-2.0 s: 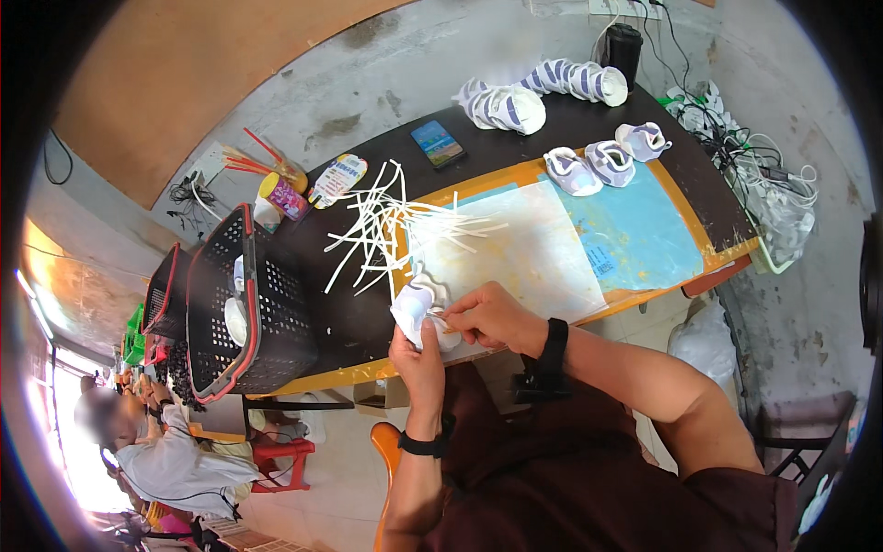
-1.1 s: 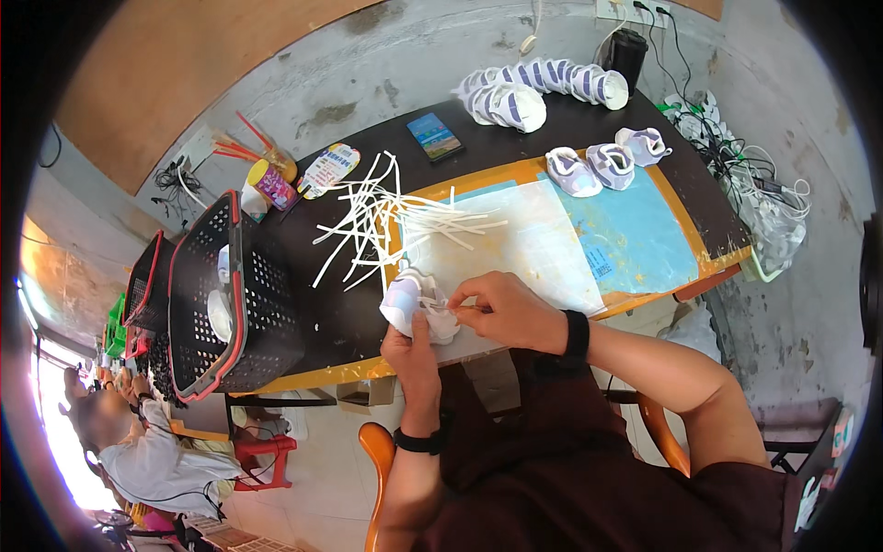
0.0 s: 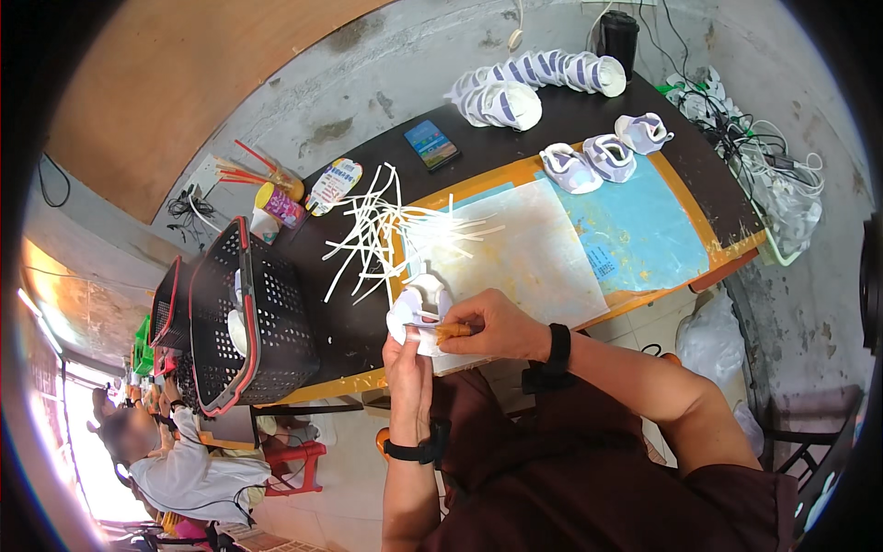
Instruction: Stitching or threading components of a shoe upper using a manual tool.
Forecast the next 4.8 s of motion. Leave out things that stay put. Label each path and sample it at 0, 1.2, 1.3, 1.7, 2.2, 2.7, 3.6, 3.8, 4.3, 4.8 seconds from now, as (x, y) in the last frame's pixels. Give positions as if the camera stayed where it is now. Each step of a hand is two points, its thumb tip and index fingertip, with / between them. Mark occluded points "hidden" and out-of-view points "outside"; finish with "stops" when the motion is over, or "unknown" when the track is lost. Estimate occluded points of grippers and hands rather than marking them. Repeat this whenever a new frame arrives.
left hand: (412, 325)/(412, 304) (421, 325)/(415, 309) (421, 325)/(415, 309) (417, 324)/(414, 308) (415, 323)/(413, 307) (419, 323)/(415, 305) (429, 321)/(432, 311) (429, 319)/(432, 311) (432, 321)/(431, 310) (431, 322)/(432, 317)
right hand: (447, 348)/(449, 337) (456, 333)/(453, 326) (455, 333)/(452, 324) (455, 330)/(451, 321) (456, 331)/(456, 329) (452, 328)/(454, 322) (449, 325)/(455, 333) (454, 330)/(454, 324) (453, 328)/(460, 334) (449, 317)/(451, 315)

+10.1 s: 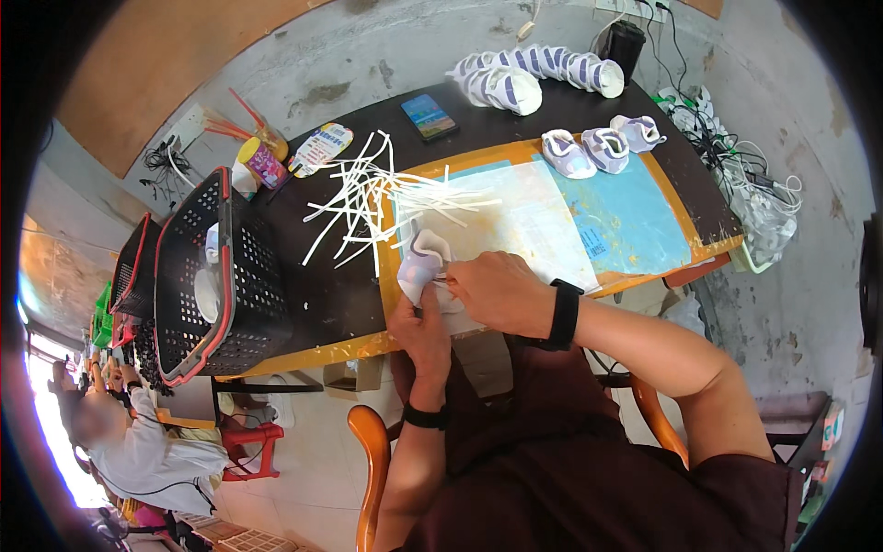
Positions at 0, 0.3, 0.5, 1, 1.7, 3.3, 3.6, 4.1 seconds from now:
white and lavender shoe upper: (425, 269) (425, 272) (420, 273) (418, 274) (414, 286) (430, 283) (427, 284) (421, 283)
awl with orange wooden handle: (447, 280) (457, 262) (446, 266) (441, 268) (427, 270) (481, 267) (455, 263) (455, 265)
left hand: (428, 284)/(425, 278) (425, 283)/(423, 275) (425, 284)/(419, 274) (416, 283)/(411, 270) (408, 287)/(405, 266) (418, 284)/(413, 268) stops
right hand: (457, 286)/(464, 285) (456, 271)/(462, 268) (441, 275)/(462, 277) (438, 270)/(452, 272) (420, 286)/(426, 283) (478, 282)/(497, 277) (454, 284)/(458, 273) (454, 288)/(457, 278)

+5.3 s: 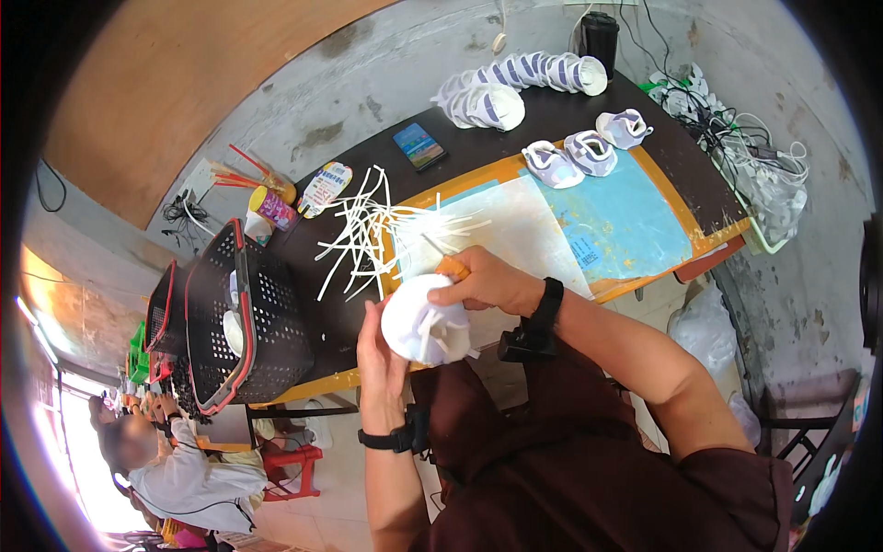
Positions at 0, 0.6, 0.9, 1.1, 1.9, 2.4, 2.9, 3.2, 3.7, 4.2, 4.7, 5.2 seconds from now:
white and lavender shoe upper: (426, 320) (420, 319) (419, 329) (416, 330) (413, 328) (407, 323) (411, 322) stops
awl with orange wooden handle: (450, 264) (460, 272) (456, 283) (461, 279) (443, 296) (435, 321) (434, 311) (434, 311) (443, 313) (454, 326) (457, 326) (446, 327)
left hand: (368, 299)/(401, 292) (415, 343)/(416, 328) (410, 347)/(412, 328) (409, 348)/(411, 328) (409, 337)/(415, 323) (405, 336)/(408, 323) unknown
right hand: (430, 294)/(428, 288) (430, 296)/(429, 283) (431, 309)/(433, 298) (439, 287)/(445, 269) (426, 321)/(424, 317) (429, 337)/(428, 328) (432, 330)/(436, 320) (431, 328)/(435, 318) (440, 328)/(437, 312) (456, 334)/(445, 321) (461, 333)/(465, 333) (452, 327)/(461, 333)

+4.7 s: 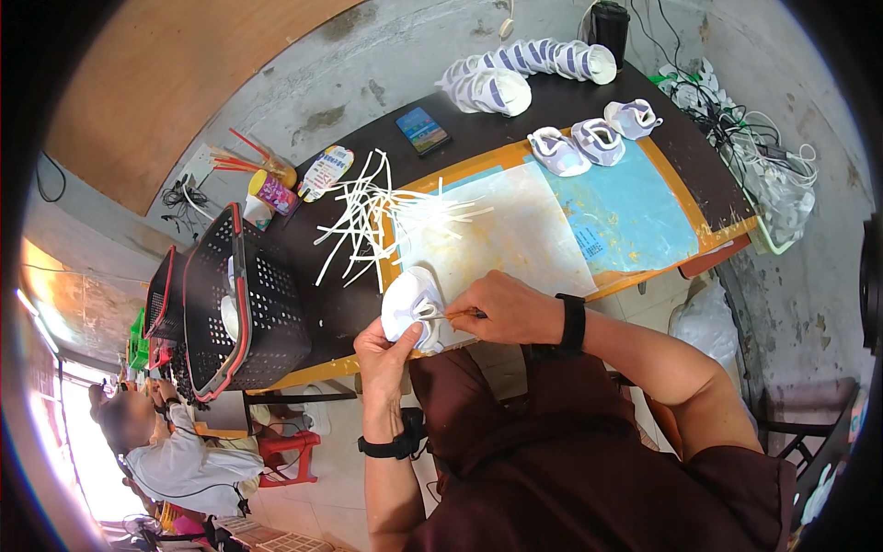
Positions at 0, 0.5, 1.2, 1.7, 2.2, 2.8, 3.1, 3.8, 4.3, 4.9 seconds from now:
white and lavender shoe upper: (413, 308) (414, 307) (420, 302) (421, 300) (428, 296) (425, 295) stops
awl with orange wooden handle: (457, 315) (445, 315) hidden hidden (450, 315) (445, 318) (441, 314) (432, 305) (434, 315) (438, 316)
right hand: (461, 322)/(465, 321) (452, 315)/(461, 322) (441, 328)/(448, 325) (445, 321)/(455, 319) (445, 316)/(455, 325) (443, 316)/(447, 326) (442, 318)/(452, 323) (433, 309)/(449, 315) (428, 315)/(436, 314) (431, 315)/(443, 323)

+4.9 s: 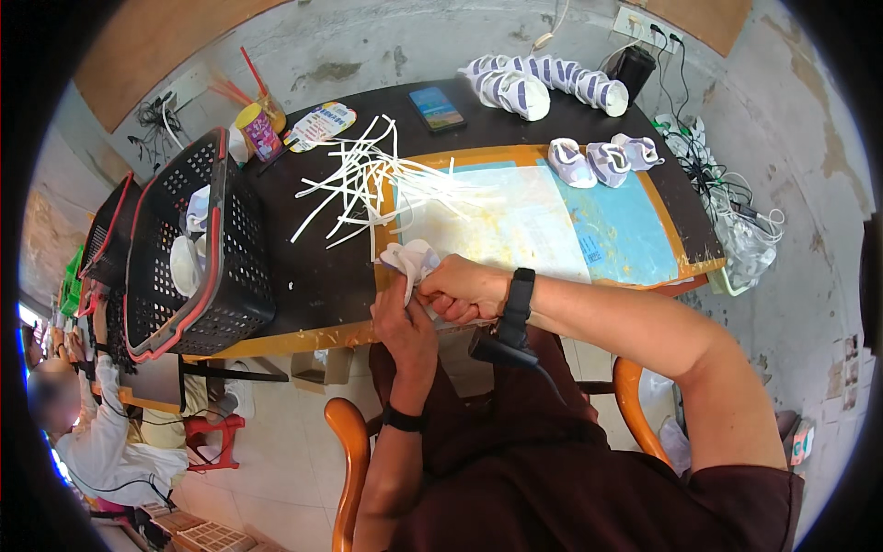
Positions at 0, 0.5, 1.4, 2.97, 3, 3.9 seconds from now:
white and lavender shoe upper: (413, 269) (407, 264) (405, 278) (404, 289) (406, 288) (476, 310)
awl with orange wooden handle: (429, 297) (433, 291) (442, 279) (469, 305) (473, 307) (462, 259)
left hand: (407, 295)/(403, 271) (407, 291)/(403, 268) (392, 277)/(397, 263) (388, 309)/(398, 293) (390, 309)/(400, 294) (461, 322)/(468, 295)
right hand: (422, 295)/(434, 305) (413, 289)/(418, 290) (428, 285)/(431, 291) (447, 313)/(459, 291) (449, 314)/(461, 291) (453, 280)/(454, 261)

